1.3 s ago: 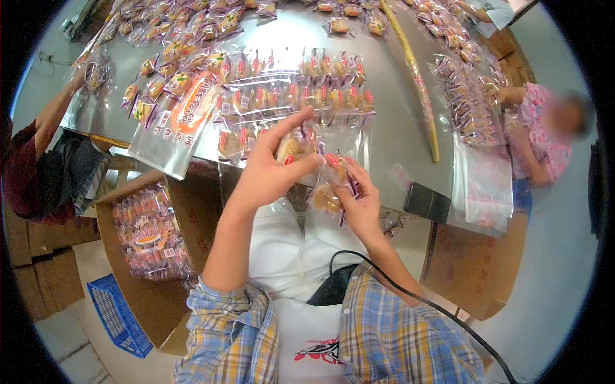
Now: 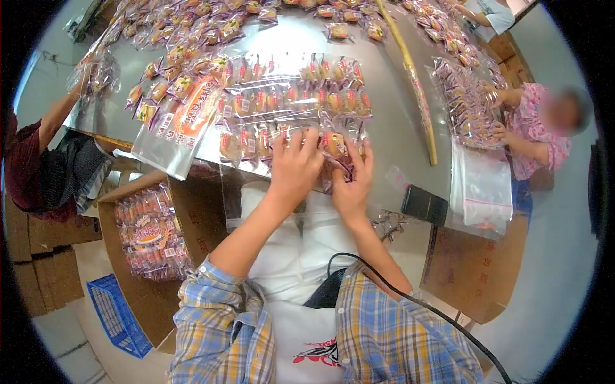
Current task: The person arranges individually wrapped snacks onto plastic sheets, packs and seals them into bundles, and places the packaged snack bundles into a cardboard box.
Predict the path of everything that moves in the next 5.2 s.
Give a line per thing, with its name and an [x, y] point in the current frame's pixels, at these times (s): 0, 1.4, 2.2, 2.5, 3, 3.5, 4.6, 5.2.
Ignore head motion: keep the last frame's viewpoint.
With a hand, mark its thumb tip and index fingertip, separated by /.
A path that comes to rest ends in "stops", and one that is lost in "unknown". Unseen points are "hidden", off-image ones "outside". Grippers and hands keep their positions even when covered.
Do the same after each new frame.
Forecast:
wrapped cake with purple edges: [335, 147] [338, 165] [331, 158] [331, 151] [338, 146] [338, 145] [338, 138] [338, 138]
wrapped cake with purple edges: [327, 179] [314, 185] [314, 185] [314, 185] [314, 185] [314, 185] hidden [381, 229]
left hand: [313, 157]/[319, 144] [299, 167]/[308, 144] [295, 165]/[305, 144] [295, 164]/[304, 143] [304, 161]/[315, 143] [303, 165]/[313, 144] [305, 169]/[319, 140] [284, 193]/[288, 185]
right hand: [339, 168]/[346, 139] [337, 173]/[340, 149] [323, 159]/[326, 140] [321, 147]/[330, 141] [327, 155]/[342, 132] [338, 155]/[344, 138] [302, 216]/[304, 205] [374, 242]/[393, 218]

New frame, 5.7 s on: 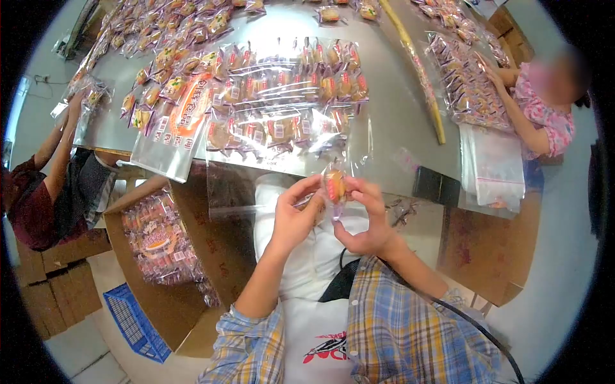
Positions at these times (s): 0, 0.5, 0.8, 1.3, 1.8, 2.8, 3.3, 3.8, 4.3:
wrapped cake with purple edges: [334, 186] [354, 174] [361, 164] [353, 156] [359, 143] [359, 139] [358, 136] stops
wrapped cake with purple edges: [306, 201] [326, 195] hidden hidden hidden hidden hidden hidden hidden
left hand: [325, 194]/[324, 180] [342, 191]/[344, 179] [341, 176]/[334, 147] [332, 160]/[343, 120] [333, 142]/[338, 116] [339, 155]/[348, 126] [339, 156]/[345, 127] [344, 156]/[349, 124] [352, 160]/[348, 124]
right hand: [337, 220]/[351, 192] [346, 199]/[354, 174] [358, 181]/[365, 164] [352, 173]/[356, 149] [357, 161]/[360, 136] [372, 148]/[377, 122] [368, 147]/[368, 122] [373, 142]/[370, 110] [375, 138]/[374, 119]

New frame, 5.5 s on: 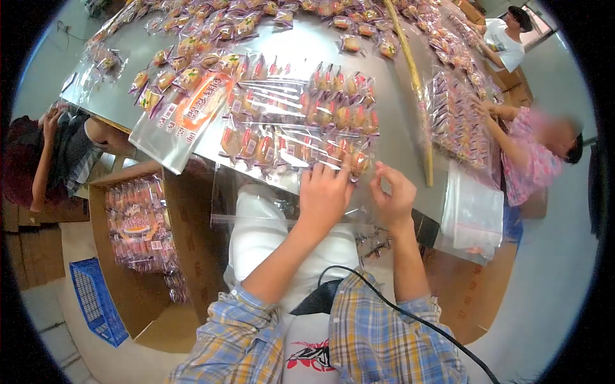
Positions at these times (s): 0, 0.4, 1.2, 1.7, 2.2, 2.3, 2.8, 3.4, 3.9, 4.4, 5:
wrapped cake with purple edges: [360, 161] [369, 143] stops
wrapped cake with purple edges: hidden [319, 189] [305, 198] [295, 194] [282, 183] [279, 193] [289, 201] [301, 188] [307, 186] [310, 168] [314, 157]
left hand: [350, 184]/[347, 158] [325, 188]/[316, 162] [315, 193]/[294, 162] [305, 187]/[298, 169] [286, 174]/[284, 164] [285, 184]/[284, 176] [298, 194]/[290, 176] [305, 182]/[295, 149] [288, 176]/[291, 159] [296, 159]/[298, 134] [289, 158]/[291, 137]
right hand: [373, 177]/[380, 170] [341, 208]/[342, 182] [338, 173]/[334, 146] [316, 166]/[316, 144] [320, 165]/[322, 144] [323, 168]/[327, 146] [341, 190]/[354, 162] [343, 177]/[350, 145] [310, 203]/[322, 171] [309, 180]/[312, 158] [321, 174]/[316, 161]

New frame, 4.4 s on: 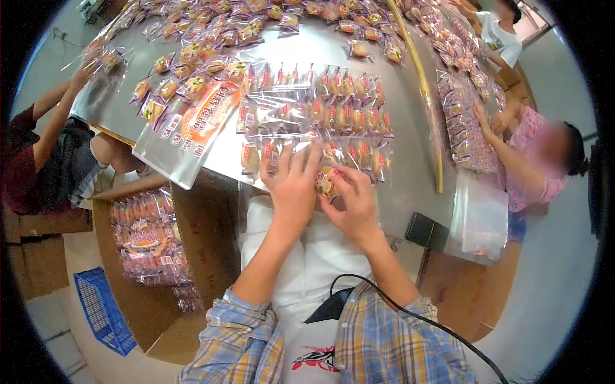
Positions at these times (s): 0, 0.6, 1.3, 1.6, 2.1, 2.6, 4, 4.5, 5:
clear plastic bag with rows of snacks: [313, 134] [311, 135] [316, 134] [315, 132] [316, 130] [319, 128] [328, 128] [326, 125] [327, 123]
wrapped cake with purple edges: [328, 182] [330, 170] [337, 157] [330, 155] hidden hidden hidden hidden hidden
left hand: [312, 173]/[314, 148] [304, 172]/[307, 151] [300, 168]/[298, 154] [309, 172]/[305, 149] [319, 167]/[323, 143] [279, 193]/[269, 172] [284, 171]/[279, 144] [284, 163]/[280, 133] [282, 156]/[278, 127]
right hand: [325, 195]/[330, 174] [337, 186]/[332, 175] [333, 172]/[331, 160] [332, 176]/[331, 149] [344, 163]/[347, 133] [289, 175]/[284, 149] [292, 169]/[299, 139] [294, 156]/[294, 134] [300, 148]/[295, 128]

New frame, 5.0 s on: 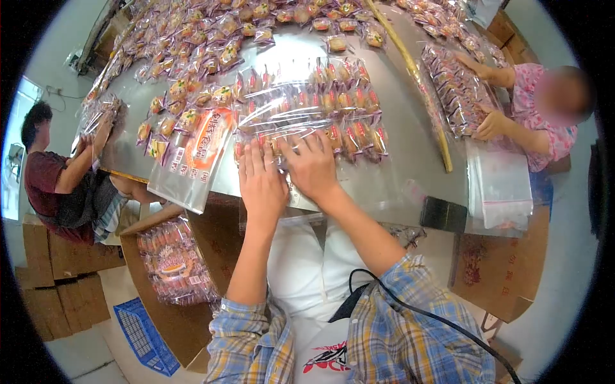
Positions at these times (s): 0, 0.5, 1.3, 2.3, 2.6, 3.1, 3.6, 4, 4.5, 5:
wrapped cake with purple edges: [336, 44] [336, 44] [336, 44] [336, 44] [336, 44] [336, 44] [336, 44] [336, 44] [334, 44] [382, 44]
left hand: [276, 168]/[265, 142] [274, 162]/[262, 142] [272, 162]/[269, 135] [286, 156]/[280, 131] [295, 159]/[285, 129] [294, 157]/[295, 130] [312, 154]/[302, 129] [328, 156]/[331, 132] [326, 156]/[329, 136] [326, 157]/[328, 137]
right hand: [291, 157]/[282, 139] [279, 161]/[282, 133] [289, 169]/[282, 146] [301, 149]/[294, 131] [317, 162]/[311, 139] [347, 142]/[339, 124] [345, 154]/[341, 128] [378, 73]/[377, 59] [340, 50]/[331, 33] [369, 55]/[384, 26]

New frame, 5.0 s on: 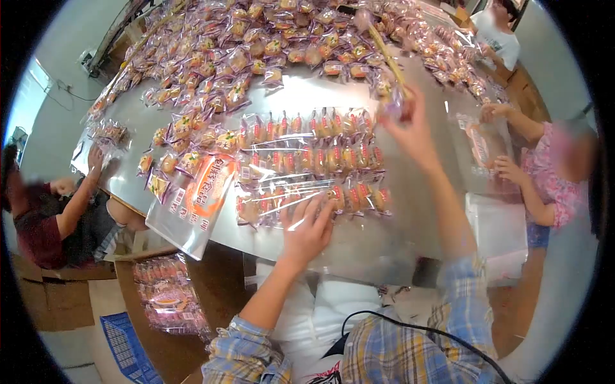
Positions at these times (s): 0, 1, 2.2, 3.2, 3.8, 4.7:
clear plastic bag with rows of snacks: [312, 180] [315, 186] [301, 175] [298, 175] [298, 171] [293, 168]
wrapped cake with purple edges: [396, 107] [369, 253] [369, 211] [362, 186] [355, 176] [347, 179]
left hand: [327, 220]/[331, 203] [352, 213]/[367, 191] [352, 201]/[354, 184] [345, 189]/[344, 161] [338, 186]/[336, 168] [342, 183]/[337, 164]
right hand: [381, 118]/[400, 86] [358, 261]/[371, 242] [377, 216]/[378, 208] [370, 195]/[361, 173] [363, 183]/[363, 163] [352, 189]/[350, 163]

